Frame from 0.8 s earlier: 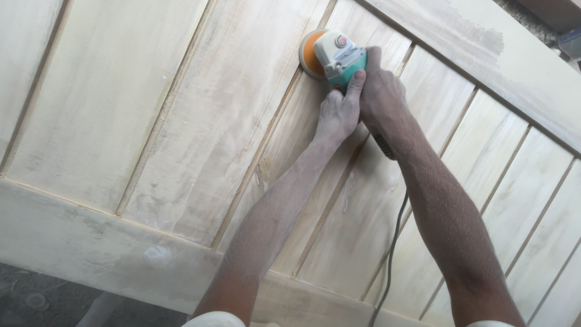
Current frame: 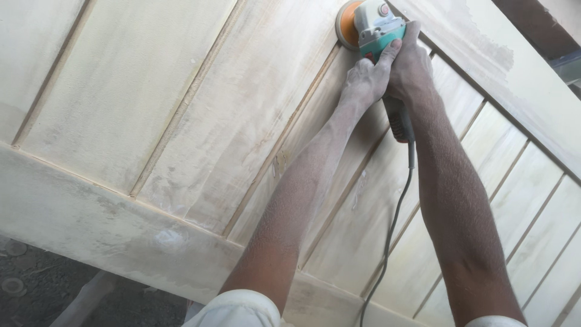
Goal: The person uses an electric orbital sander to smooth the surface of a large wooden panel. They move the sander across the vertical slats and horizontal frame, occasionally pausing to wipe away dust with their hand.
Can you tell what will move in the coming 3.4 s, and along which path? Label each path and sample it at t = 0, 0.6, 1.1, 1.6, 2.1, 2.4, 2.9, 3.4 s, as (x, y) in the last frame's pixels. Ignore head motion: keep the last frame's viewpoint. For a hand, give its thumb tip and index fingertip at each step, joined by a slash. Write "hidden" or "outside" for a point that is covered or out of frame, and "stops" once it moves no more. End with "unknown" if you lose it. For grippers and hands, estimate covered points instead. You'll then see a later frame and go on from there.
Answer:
teal and white electric sander with orange disc: (378, 32) (293, 166) (275, 211) (337, 134) (379, 53) (380, 57) (284, 197) (242, 265)
left hand: (396, 41)/(379, 72) (314, 185)/(309, 187) (297, 236)/(299, 235) (357, 159)/(347, 168) (395, 68)/(383, 98) (395, 58)/(381, 89) (303, 222)/(301, 220) (264, 290)/(267, 294)
right hand: (369, 57)/(402, 31) (299, 190)/(320, 159) (290, 236)/(302, 205) (333, 161)/(362, 133) (371, 79)/(404, 52) (366, 77)/(403, 47) (288, 219)/(311, 188) (255, 293)/(265, 255)

